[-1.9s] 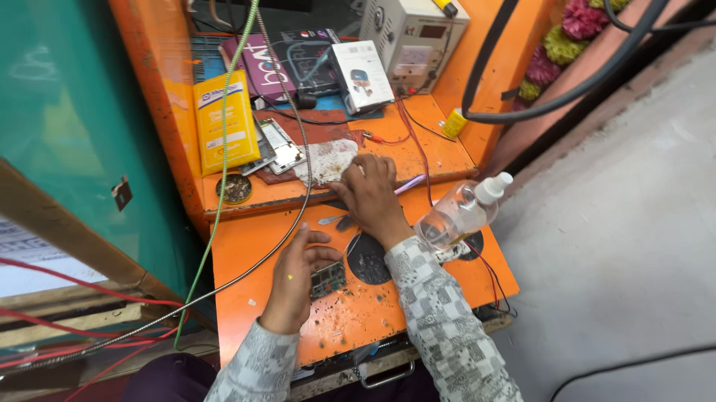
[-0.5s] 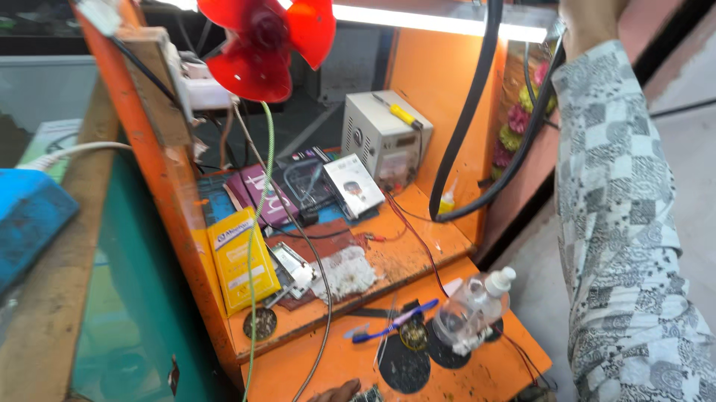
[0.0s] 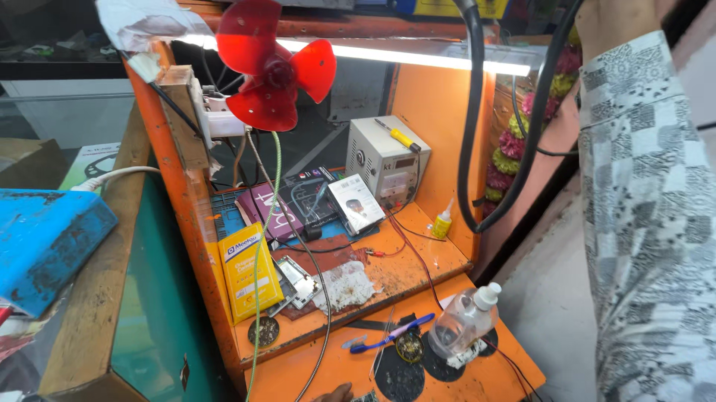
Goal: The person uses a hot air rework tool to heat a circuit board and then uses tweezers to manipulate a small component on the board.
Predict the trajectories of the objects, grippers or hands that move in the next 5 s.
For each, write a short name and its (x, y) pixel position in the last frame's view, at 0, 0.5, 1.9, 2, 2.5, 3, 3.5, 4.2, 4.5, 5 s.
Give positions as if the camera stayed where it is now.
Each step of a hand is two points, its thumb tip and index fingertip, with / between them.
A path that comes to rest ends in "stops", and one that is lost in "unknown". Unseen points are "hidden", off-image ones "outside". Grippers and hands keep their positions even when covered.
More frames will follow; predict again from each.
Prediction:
black hot air rework gun: hidden hidden (298, 360) (307, 339) (296, 326) (299, 327) (303, 326) (311, 327) (318, 329) (318, 328)
left hand: outside/(357, 364) outside/(343, 373) (272, 347)/(301, 323) (276, 312)/(311, 301) (253, 301)/(304, 301) (263, 302)/(305, 301) (269, 296)/(310, 294) (279, 295)/(315, 294) (287, 295)/(325, 295) (293, 293)/(325, 294)

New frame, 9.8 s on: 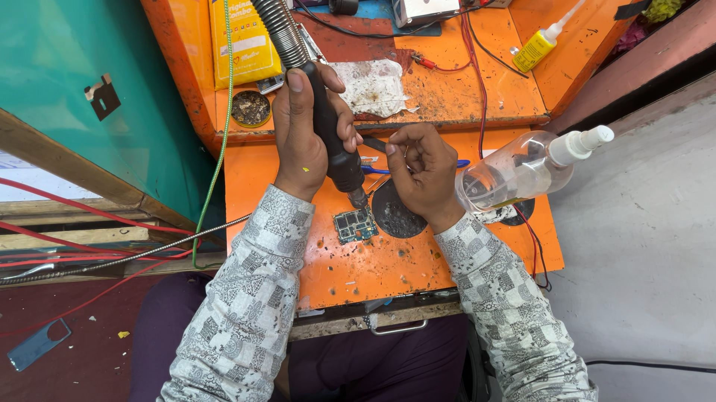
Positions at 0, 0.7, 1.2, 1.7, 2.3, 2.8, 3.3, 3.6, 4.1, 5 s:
left hand: (288, 77)/(336, 90) (296, 78)/(346, 94) (303, 80)/(350, 97) (305, 79)/(350, 98) (296, 73)/(343, 93) (287, 67)/(335, 90) (286, 63)/(336, 90) (289, 62)/(334, 89) (280, 63)/(327, 87) (282, 69)/(330, 87)

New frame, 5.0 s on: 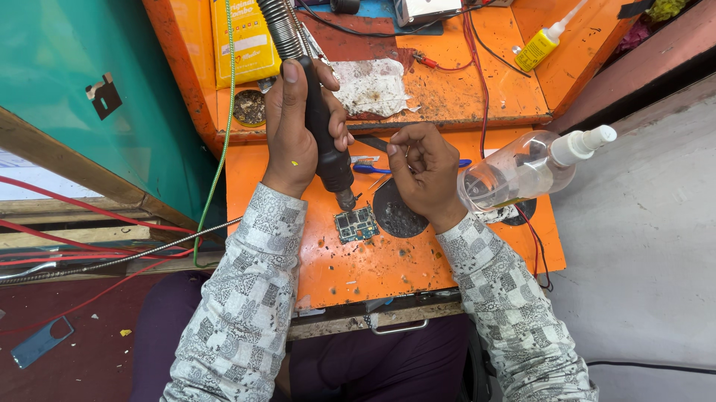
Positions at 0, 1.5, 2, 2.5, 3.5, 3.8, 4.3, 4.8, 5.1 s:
black hot air rework gun: (319, 124) (331, 128) (323, 124) (327, 126) (332, 128) (333, 128) (336, 131) (330, 130) (327, 129)
left hand: (283, 69)/(331, 87) (292, 78)/(340, 94) (280, 78)/(328, 88) (285, 78)/(333, 90) (291, 79)/(340, 93) (292, 78)/(342, 91) (301, 77)/(347, 95) (300, 70)/(344, 92) (300, 62)/(342, 92)

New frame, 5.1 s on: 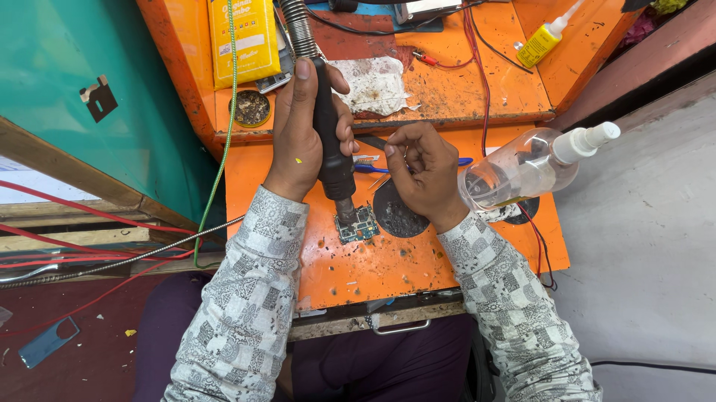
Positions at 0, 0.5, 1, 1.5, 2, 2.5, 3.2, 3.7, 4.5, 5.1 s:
left hand: (298, 62)/(341, 91) (295, 56)/(337, 90) (289, 60)/(333, 88) (280, 66)/(328, 84) (277, 68)/(326, 83) (279, 69)/(329, 83) (280, 77)/(331, 81) (284, 75)/(335, 82) (281, 71)/(332, 82) (289, 73)/(338, 84)

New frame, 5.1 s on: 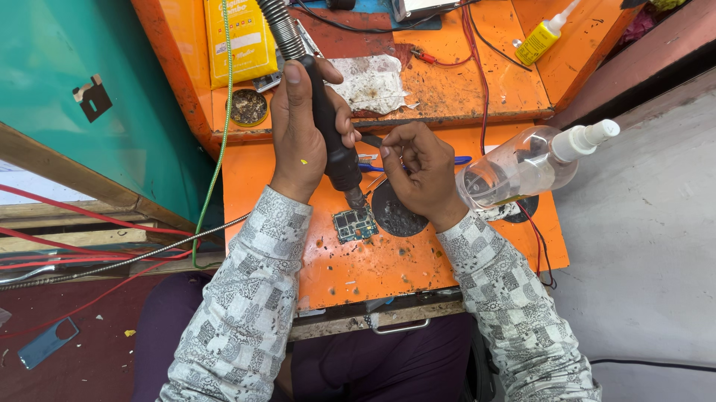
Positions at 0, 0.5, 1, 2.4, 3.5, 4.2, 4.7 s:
black hot air rework gun: (327, 123) (330, 124) (333, 126) (322, 124) (313, 122) (313, 123) (306, 119)
left hand: (286, 71)/(335, 82) (290, 70)/(341, 84) (295, 72)/(344, 88) (288, 65)/(335, 85) (276, 53)/(329, 81) (279, 51)/(329, 85) (266, 59)/(320, 81)

